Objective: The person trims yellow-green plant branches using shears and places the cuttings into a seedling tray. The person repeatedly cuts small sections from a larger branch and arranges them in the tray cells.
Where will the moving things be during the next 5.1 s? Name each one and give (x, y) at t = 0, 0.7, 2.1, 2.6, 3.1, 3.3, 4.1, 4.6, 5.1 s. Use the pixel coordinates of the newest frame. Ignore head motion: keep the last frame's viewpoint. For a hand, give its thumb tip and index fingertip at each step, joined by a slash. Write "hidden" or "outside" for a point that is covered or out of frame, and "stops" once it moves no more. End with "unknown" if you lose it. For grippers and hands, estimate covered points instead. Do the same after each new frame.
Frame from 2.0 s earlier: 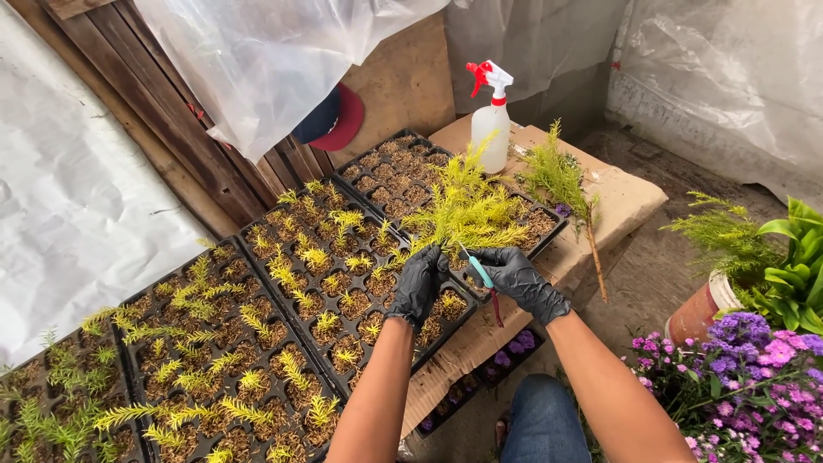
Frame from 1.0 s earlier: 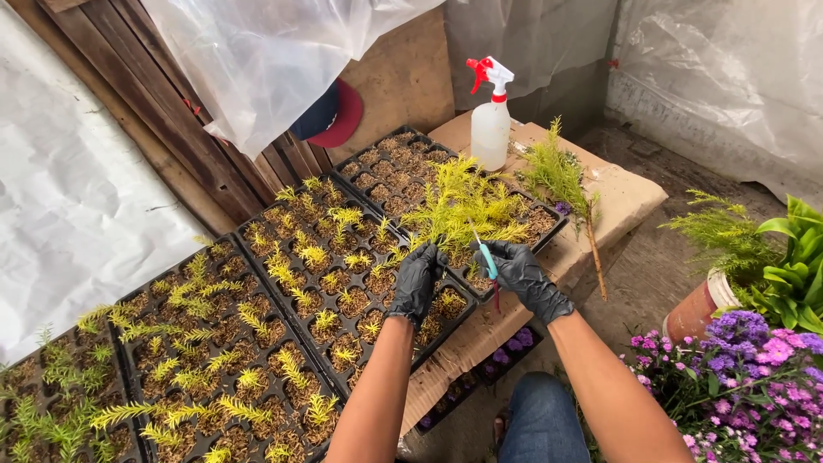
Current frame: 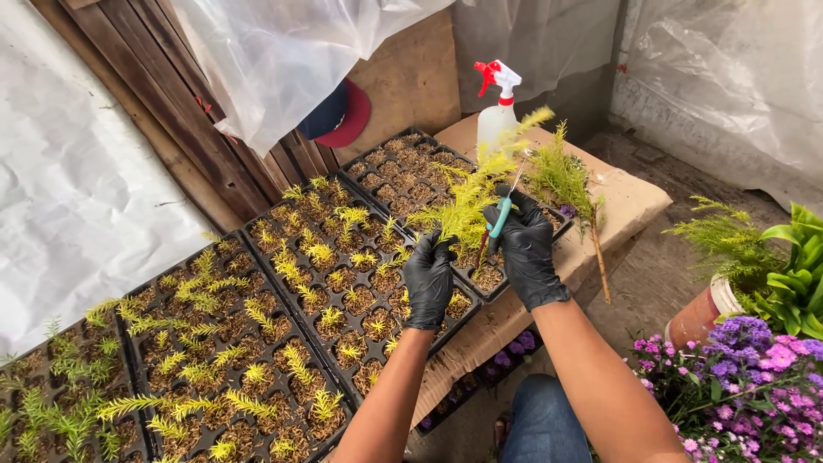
teal-handled shears: (502, 213) (506, 228) (467, 262) (464, 260) (451, 249) (464, 251) (467, 233) stops
long yellow-green branch: (478, 186) (475, 196) (472, 212) (471, 213) (462, 200) (451, 193) (447, 179) (448, 179) (451, 186)
left hand: (444, 241)/(445, 230) (446, 239)/(445, 232) (452, 234)/(451, 231) (447, 231)/(450, 232) (431, 221)/(434, 218) (421, 220)/(424, 217) (418, 220)/(422, 211) (421, 222)/(426, 214) (424, 224)/(426, 217)
right hand: (485, 209)/(488, 195) (488, 223)/(499, 202) (469, 269)/(477, 250) (462, 261)/(468, 251) (452, 250)/(450, 226) (458, 253)/(457, 236) (459, 237)/(461, 209) stops

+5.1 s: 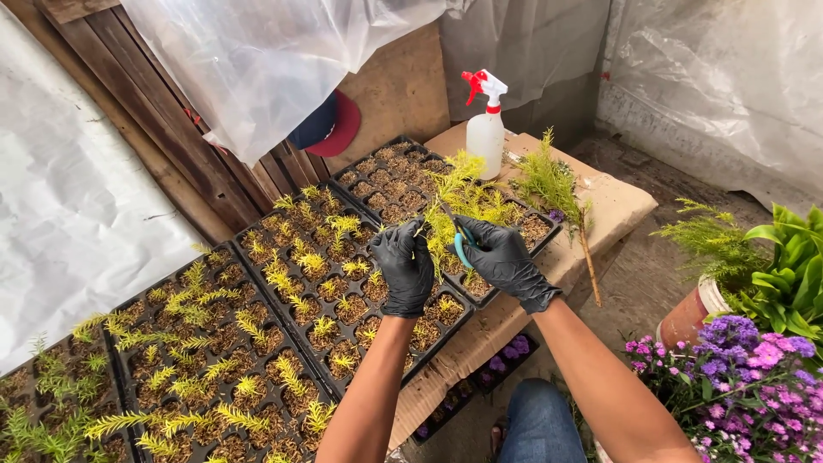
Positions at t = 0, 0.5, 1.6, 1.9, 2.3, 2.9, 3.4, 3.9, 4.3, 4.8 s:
long yellow-green branch: (444, 192) (442, 203) (430, 195) (431, 193) (434, 193) (435, 198) (425, 206) (413, 196) (425, 185) (432, 185)
left hand: (418, 229)/(419, 222) (415, 241)/(417, 232) (402, 228)/(406, 224) (403, 228)/(407, 225) (408, 230)/(410, 228) (409, 235)/(409, 231) (396, 239)/(400, 234) (391, 245)/(388, 235) (395, 249)/(399, 243) (400, 254)/(406, 249)
right hand: (454, 241)/(452, 215) (445, 250)/(442, 231) (463, 237)/(464, 206) (459, 232)/(463, 203) (455, 234)/(459, 204) (461, 232)/(456, 205) (456, 246)/(456, 226) (443, 243)/(446, 225) (436, 244)/(434, 226) (450, 229)/(451, 210)

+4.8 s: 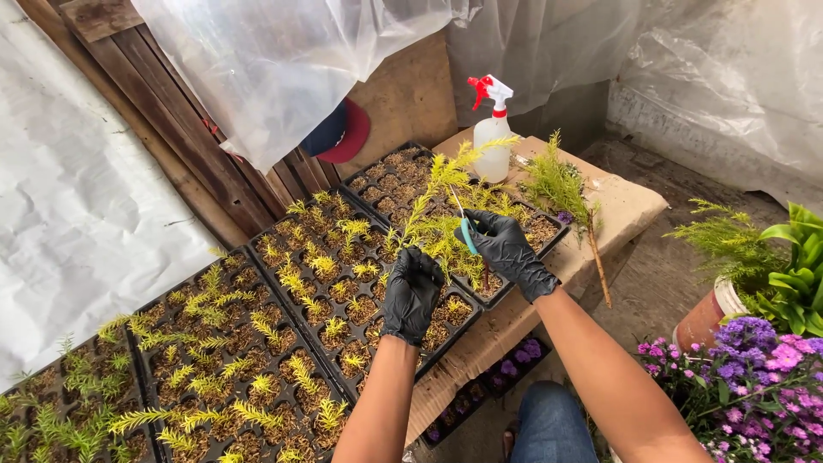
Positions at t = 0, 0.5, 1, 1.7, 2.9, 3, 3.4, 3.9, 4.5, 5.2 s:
teal-handled shears: (464, 225) (459, 231) (455, 233) (456, 234) (496, 218) (495, 218) (494, 219) (503, 231) (489, 230) (480, 232)
left hand: (407, 254)/(413, 250) (410, 255)/(416, 251) (410, 256)/(416, 255) (414, 259)/(420, 260) (416, 260)/(422, 260) (414, 260)/(421, 261) (415, 262)/(422, 265) (418, 261)/(424, 263) (416, 263)/(422, 265) (417, 267)/(418, 273)
right hand: (455, 229)/(456, 211) (450, 236)/(447, 218) (444, 239)/(443, 217) (445, 238)/(442, 221) (487, 224)/(485, 201) (486, 225)/(483, 201) (488, 231)/(484, 205) (496, 246)/(490, 219) (482, 238)/(475, 214) (470, 238)/(463, 216)

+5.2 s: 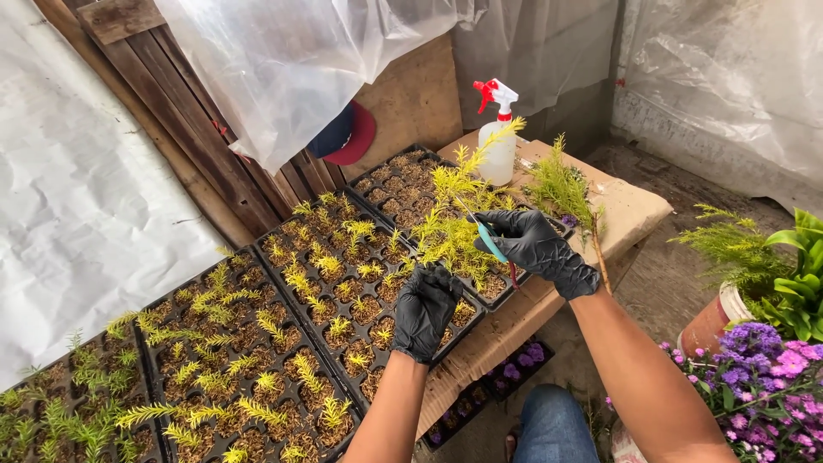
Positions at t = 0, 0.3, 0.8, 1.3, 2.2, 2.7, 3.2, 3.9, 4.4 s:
teal-handled shears: (485, 234) (485, 234) (488, 241) (485, 249) (490, 260) (472, 283) (479, 265) stops
long yellow-green branch: (455, 186) (457, 188) (463, 202) (457, 219) (455, 228) (458, 234) (453, 236) (456, 237) (461, 233)
left hand: (422, 268)/(423, 274) (424, 269)/(425, 274) (429, 275)/(428, 283) (425, 278)/(428, 286) (422, 277)/(427, 282) (418, 272)/(428, 274) (423, 271)/(427, 277) (438, 271)/(439, 281) (427, 256)/(434, 258)
right hand: (475, 240)/(469, 219) (475, 241)/(470, 216) (473, 246)/(473, 224) (468, 250)/(467, 235) (480, 258)/(480, 251) (464, 282)/(455, 275) (471, 268)/(465, 257) (476, 267)/(468, 255) (478, 265)/(468, 258)

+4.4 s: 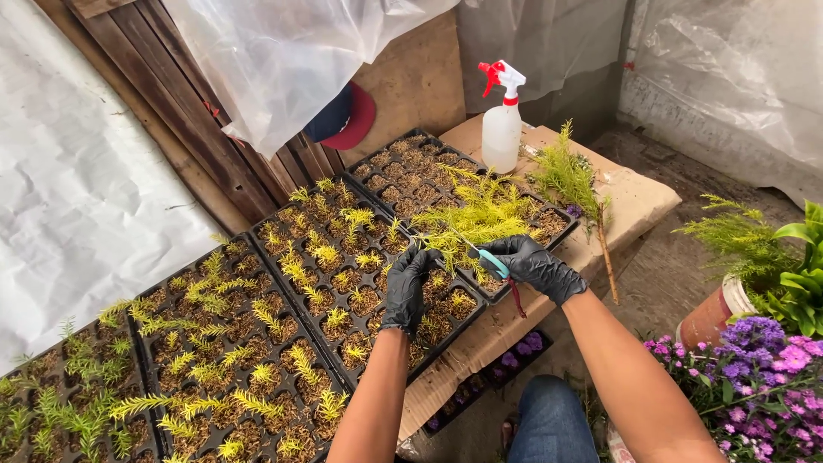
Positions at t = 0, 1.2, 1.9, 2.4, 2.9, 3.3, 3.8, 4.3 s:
teal-handled shears: (487, 257) (488, 254) (508, 217) (511, 183) (565, 166) (614, 180) (592, 169) (536, 159)
left hand: (429, 249)/(436, 250) (427, 223)/(428, 230) (420, 209)/(423, 209) (443, 191)/(443, 182) (391, 186)/(396, 169) (335, 217)/(350, 206) (301, 235)/(311, 224) (242, 235)/(260, 229)
right hand: (481, 258)/(470, 250) (478, 256)/(474, 250) (491, 217)/(493, 206) (493, 181)/(501, 162) (541, 166)/(557, 147) (604, 183)/(609, 168) (579, 170)/(588, 160) (527, 167)/(531, 151)

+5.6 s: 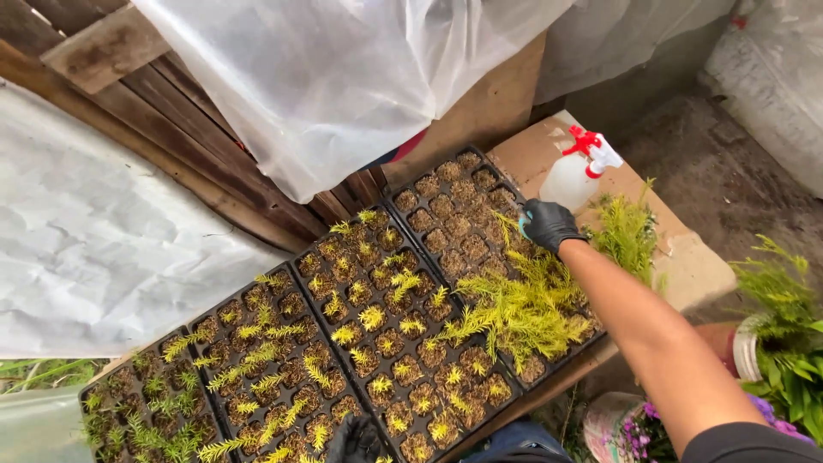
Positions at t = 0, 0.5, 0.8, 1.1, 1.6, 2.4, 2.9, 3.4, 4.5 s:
teal-handled shears: (522, 217) (518, 215) (512, 219) (515, 208) (538, 210) (556, 206) (592, 287) (544, 310) (539, 313)
small forked yellow-green sprig: (507, 228) (507, 228) (504, 221) (501, 209) (522, 227) (534, 240) (516, 231) (516, 237) (515, 251)
right hand: (525, 222)/(524, 205) (522, 219)/(520, 204) (515, 221)/(513, 206) (517, 211)/(512, 195) (531, 226)/(522, 198) (550, 222)/(540, 193) (573, 300)/(576, 265) (535, 323)/(533, 299) (523, 318)/(517, 304)

